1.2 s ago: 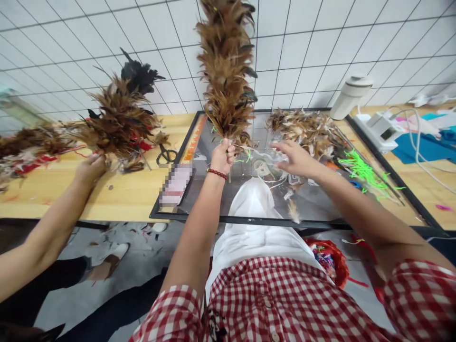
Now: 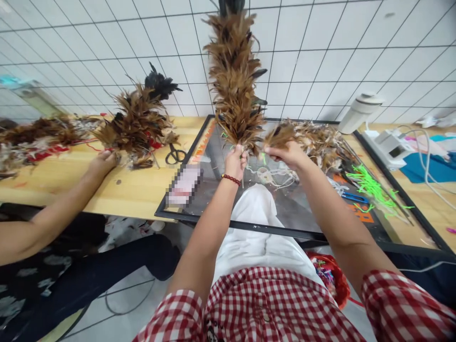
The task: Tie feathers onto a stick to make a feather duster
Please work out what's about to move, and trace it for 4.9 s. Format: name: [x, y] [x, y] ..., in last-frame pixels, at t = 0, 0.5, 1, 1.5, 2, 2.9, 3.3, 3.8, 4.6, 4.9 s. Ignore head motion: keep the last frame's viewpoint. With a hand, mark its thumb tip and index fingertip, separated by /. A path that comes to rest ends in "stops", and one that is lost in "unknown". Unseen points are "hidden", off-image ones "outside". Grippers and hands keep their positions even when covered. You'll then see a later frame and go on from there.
brown feather duster with black tip: [235, 76] [256, 72] [242, 70] [247, 73] [252, 76] [264, 89] [323, 85] [281, 150] [249, 41] [247, 64]
long white string: [276, 177] [276, 177] [276, 177] [276, 177] [276, 177] [289, 177] [293, 167] [315, 151] [285, 172] [287, 190]
small brown feather tuft with green tie: [279, 137] [264, 138] [256, 144] [278, 136] [262, 140] hidden hidden hidden hidden hidden
right hand: [262, 149]/[267, 151] [245, 145]/[256, 147] [249, 161]/[246, 153] [259, 139]/[267, 142] [250, 144]/[258, 144] [261, 146]/[258, 150] [246, 133]/[246, 133] [311, 111]/[314, 123] [247, 150]/[250, 150] [256, 161]/[261, 164]

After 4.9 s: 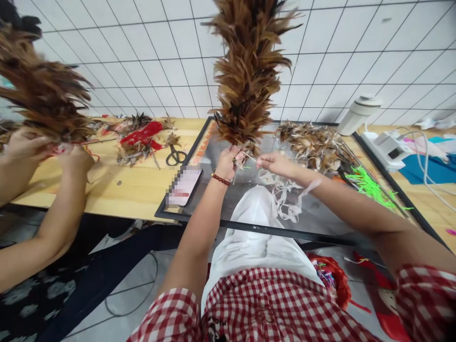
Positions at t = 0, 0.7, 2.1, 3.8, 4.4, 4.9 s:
brown feather duster with black tip: [247, 68] [202, 79] [245, 76] [221, 24] [236, 56] [227, 74]
long white string: [286, 192] [281, 191] [286, 188] [292, 171] [266, 163] [268, 175]
left hand: [240, 139]/[240, 150] [224, 137]/[230, 147] [243, 152]/[241, 155] [208, 106]/[202, 117] [234, 125]/[237, 132] [225, 136]/[226, 145]
right hand: [256, 162]/[260, 166] [258, 142]/[259, 139] [260, 150]/[262, 156] [296, 159]/[298, 160] [258, 130]/[268, 144] [246, 161]/[253, 174]

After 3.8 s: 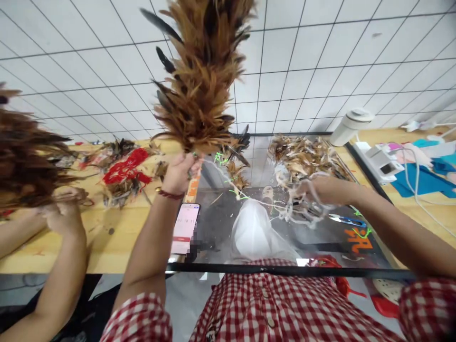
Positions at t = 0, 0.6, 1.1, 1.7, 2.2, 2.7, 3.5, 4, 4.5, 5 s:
brown feather duster with black tip: [203, 66] [224, 95] [215, 109] [210, 118] [218, 117] [224, 115] [289, 143] [256, 177] [207, 104] [218, 111]
long white string: [292, 199] [268, 204] [270, 210] [268, 213] [268, 213] [277, 198] [279, 200] [296, 176] [277, 178] [252, 181]
small brown feather tuft with green tie: [237, 176] [237, 176] [237, 176] [248, 173] [232, 173] [228, 175] hidden hidden hidden hidden
left hand: [199, 151]/[194, 163] [229, 164]/[234, 171] [220, 172]/[223, 182] [222, 174]/[225, 182] [221, 173]/[229, 184] [230, 177]/[229, 187] [240, 192]/[241, 178] [188, 199]/[194, 189] [190, 181]/[179, 190] [223, 169]/[220, 181]
right hand: [296, 190]/[297, 192] [256, 170]/[266, 179] [245, 194]/[253, 204] [247, 182]/[251, 183] [223, 180]/[231, 183] [230, 187]/[232, 184] [230, 172]/[232, 171] [294, 146]/[295, 147] unknown

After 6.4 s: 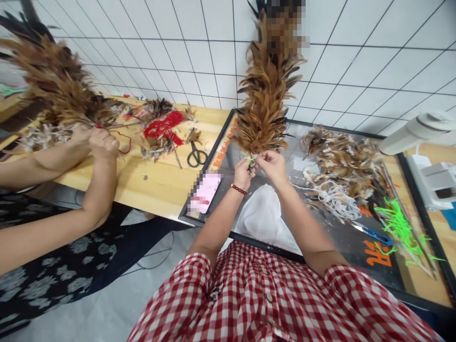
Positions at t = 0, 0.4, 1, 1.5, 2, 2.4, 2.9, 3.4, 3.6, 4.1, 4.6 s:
brown feather duster with black tip: [269, 84] [267, 84] [321, 111] [286, 167] [280, 140] [313, 51] [287, 71] [288, 77] [291, 79] [289, 82] [325, 84]
long white string: [289, 182] [282, 185] [300, 190] [298, 131] [318, 183] [294, 181] [291, 159] [292, 183] [293, 185] [295, 172] [298, 192]
left hand: [254, 155]/[253, 162] [256, 147]/[250, 160] [258, 168]/[257, 158] [221, 165]/[228, 160] [198, 162]/[192, 166] [266, 142]/[259, 156] [269, 150]/[269, 158] [270, 157]/[271, 164] [270, 160]/[271, 165] [267, 158]/[263, 166] [281, 169]/[279, 168]
right hand: [253, 155]/[257, 161] [258, 159]/[256, 160] [258, 147]/[260, 150] [293, 132]/[294, 132] [339, 151]/[343, 158] [263, 159]/[266, 160] [293, 151]/[301, 164] [272, 157]/[275, 160] [273, 159]/[277, 160] [300, 153]/[299, 161] [283, 158]/[281, 168]

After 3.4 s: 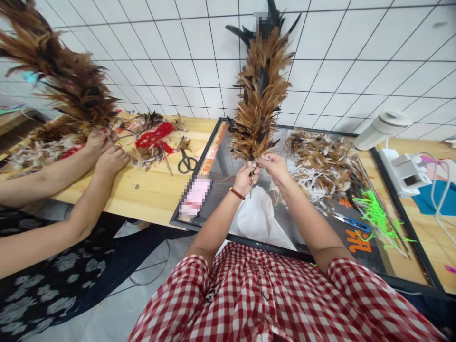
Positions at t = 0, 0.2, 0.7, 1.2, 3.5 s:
brown feather duster with black tip: [260, 90] [263, 92] [262, 95] [291, 95] [263, 104]
long white string: [274, 182] [276, 185] [276, 172] [278, 189] hidden
left hand: [254, 160]/[255, 167] [254, 163]/[255, 168] [251, 161]/[248, 169] [264, 170]/[262, 170] [256, 193]/[251, 201]
right hand: [254, 160]/[258, 162] [255, 161]/[260, 163] [277, 154]/[279, 162] [262, 160]/[262, 169] [252, 199]/[252, 195]

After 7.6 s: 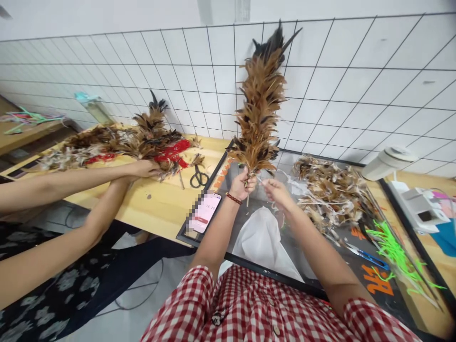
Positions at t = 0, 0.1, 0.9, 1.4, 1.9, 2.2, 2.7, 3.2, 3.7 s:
brown feather duster with black tip: [261, 105] [264, 104] [216, 117] [194, 125] [189, 128] [194, 115] [188, 128] [177, 119] [189, 134]
long white string: [267, 183] [270, 175] [243, 191] [235, 197] [235, 195] [243, 188] [245, 187] stops
left hand: [249, 166]/[251, 176] [253, 166]/[250, 177] [237, 165]/[240, 176] [218, 167]/[222, 176] [214, 165]/[220, 172] [217, 163]/[221, 173] [214, 164]/[220, 174] [215, 168]/[221, 174] [218, 168]/[224, 176]
right hand: [258, 182]/[259, 186] [271, 177]/[272, 183] [241, 193]/[239, 200] [238, 202]/[234, 205] [238, 201]/[235, 204] [249, 191]/[247, 196] [252, 189]/[251, 194] stops

